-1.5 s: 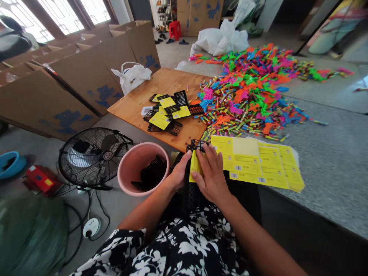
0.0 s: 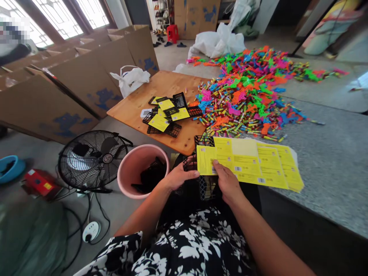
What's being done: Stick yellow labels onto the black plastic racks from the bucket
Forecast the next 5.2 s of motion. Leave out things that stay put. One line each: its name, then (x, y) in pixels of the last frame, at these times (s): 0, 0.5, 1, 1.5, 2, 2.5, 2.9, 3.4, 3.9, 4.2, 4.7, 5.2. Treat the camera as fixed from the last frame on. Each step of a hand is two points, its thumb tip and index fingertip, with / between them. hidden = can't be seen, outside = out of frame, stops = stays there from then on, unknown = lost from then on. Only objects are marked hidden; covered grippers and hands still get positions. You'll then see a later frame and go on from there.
black plastic rack: (206, 167) (192, 130) (168, 97) stops
black plastic rack: (191, 163) (176, 164) (179, 170) (180, 169) (193, 179) (199, 175) (199, 174) (197, 178) (198, 180) (204, 183) (207, 184) (206, 172)
yellow label: (207, 160) (191, 122) (173, 94) stops
yellow label: hidden hidden hidden hidden hidden hidden (239, 152) (239, 152) (241, 155) (239, 156) (243, 157) (273, 149)
pale yellow label backing sheet: (236, 155) (236, 155) (235, 156) (239, 168) (258, 200) (250, 174) (255, 167) (248, 169) (252, 171) (251, 172) (253, 173) (237, 163)
left hand: (200, 174)/(202, 158) (171, 153)/(182, 154) (176, 144)/(192, 151) (196, 144)/(212, 156) (219, 157)/(220, 174) (219, 155)/(219, 165) (220, 154)/(218, 166) (224, 161)/(219, 169) (225, 162)/(225, 166) (227, 166)/(227, 169) (225, 166)/(226, 170) (213, 151)/(215, 155)
right hand: (213, 159)/(206, 163) (195, 118)/(194, 130) (222, 172)/(219, 162) (252, 181)/(247, 181) (286, 183)/(285, 190) (274, 160)/(267, 153) (246, 169)/(240, 161) (224, 166)/(222, 160) (229, 161)/(225, 160) (227, 166)/(224, 161) (233, 161)/(229, 162) (287, 149)/(289, 157)

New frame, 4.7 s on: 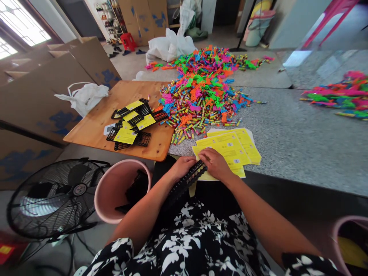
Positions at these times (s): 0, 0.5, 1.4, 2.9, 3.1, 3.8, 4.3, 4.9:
black plastic rack: (184, 184) (183, 172) (189, 169) (189, 173) (189, 173) (188, 174) (191, 174) (192, 165)
yellow label: (202, 151) (226, 137) (209, 146) (184, 161) (183, 162) (185, 166) (190, 166) (190, 155)
pale yellow label backing sheet: (219, 162) (207, 156) (197, 148) stops
left hand: (197, 161)/(198, 166) (185, 151)/(188, 154) (186, 150)/(191, 149) (175, 145)/(193, 147) (175, 144)/(193, 146) (175, 144)/(193, 149) (186, 149)/(196, 151) (187, 156)/(193, 153)
right hand: (200, 155)/(198, 158) (239, 133)/(243, 139) (227, 157)/(226, 153) (199, 172)/(195, 169) (199, 172)/(194, 169) (193, 180)/(188, 170) (191, 164)/(200, 146) (196, 163)/(188, 173)

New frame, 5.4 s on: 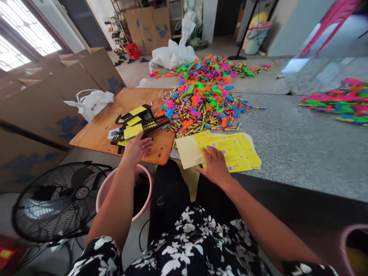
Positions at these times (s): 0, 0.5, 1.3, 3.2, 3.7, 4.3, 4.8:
black plastic rack: hidden hidden hidden hidden hidden (126, 178) (143, 185)
yellow label: hidden (185, 153) hidden hidden hidden (172, 175) (178, 166)
yellow label: hidden (205, 150) hidden (211, 144) stops
pale yellow label backing sheet: (198, 150) (197, 169) (196, 173) (204, 154) stops
left hand: (144, 132)/(147, 136) (173, 149)/(176, 151) (193, 164)/(200, 169) (134, 182)/(132, 182) unknown
right hand: (199, 164)/(203, 149) (208, 168)/(205, 168) (192, 166)/(193, 159) unknown

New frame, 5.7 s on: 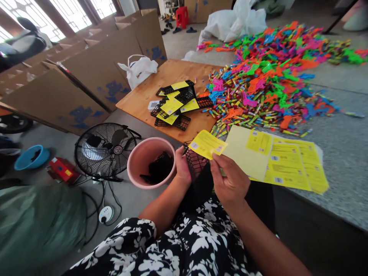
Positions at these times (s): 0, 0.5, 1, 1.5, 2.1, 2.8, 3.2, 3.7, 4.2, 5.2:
black plastic rack: (199, 169) (197, 155) (197, 155) (197, 155) (195, 154) (203, 172) (209, 169) (213, 160) (217, 160) (210, 177)
yellow label: (208, 145) (202, 148) (200, 151) (198, 152) (196, 153) (205, 168) (212, 166) (213, 154) (217, 153) (211, 174)
left hand: (184, 145)/(199, 145) (182, 140)/(194, 133) (181, 139)/(194, 132) (181, 136)/(193, 130) (180, 136)/(189, 127) (202, 141)/(215, 141) (215, 151)/(216, 153) (210, 151)/(213, 147) (207, 163)/(208, 161) (213, 167)/(213, 169)
right hand: (213, 163)/(212, 154) (207, 166)/(204, 158) (205, 167)/(201, 161) (202, 169)/(198, 163) (202, 167)/(203, 165) (218, 154)/(215, 157) (223, 154)/(221, 156) (218, 172)/(215, 174) (221, 173)/(214, 171) (230, 152)/(224, 168)

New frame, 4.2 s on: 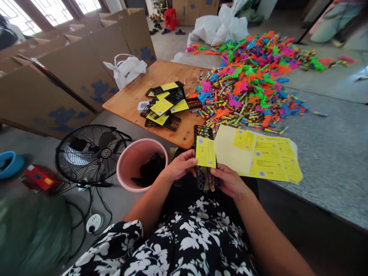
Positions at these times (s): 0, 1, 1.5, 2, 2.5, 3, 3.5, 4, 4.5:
black plastic rack: (205, 158) (197, 175) (201, 179) (183, 138) (169, 105) stops
yellow label: (206, 152) (198, 172) (202, 173) (185, 134) (172, 102) stops
yellow label: (244, 140) (244, 140) (244, 140) (244, 140) (244, 140) (224, 136) (226, 143) (228, 150) (231, 158)
pale yellow label backing sheet: (235, 149) (235, 149) (235, 149) (235, 149) (231, 146) (216, 151) (216, 165) (219, 165) (224, 166)
left hand: (197, 162)/(198, 159) (203, 165)/(203, 167) (206, 173)/(210, 167) unknown
right hand: (210, 170)/(204, 169) (217, 150)/(213, 166) (216, 165)/(203, 165) (226, 150)/(221, 160) (224, 165)/(225, 151) (216, 176)/(217, 165) (223, 162)/(221, 156) (224, 163)/(224, 160) (241, 156)/(236, 157)

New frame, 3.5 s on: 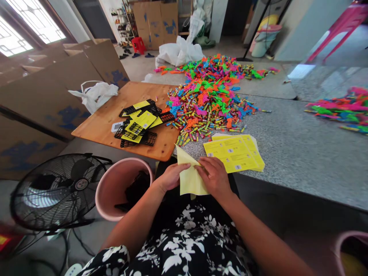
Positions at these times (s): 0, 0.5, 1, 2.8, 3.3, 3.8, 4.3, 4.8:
black plastic rack: hidden hidden hidden hidden (123, 182) (166, 165) (171, 161) (169, 161)
yellow label: (200, 149) (203, 155) (206, 162) (200, 175) (186, 172) (172, 154) (170, 155) (169, 158)
pale yellow label backing sheet: (192, 172) (195, 171) (199, 170) hidden hidden hidden hidden hidden
right hand: (197, 167)/(196, 162) (198, 168)/(198, 165) (211, 159)/(208, 160) (198, 166)/(204, 167) (191, 167)/(193, 165) (178, 171)/(179, 166) (176, 173)/(175, 168) (174, 174)/(174, 169)

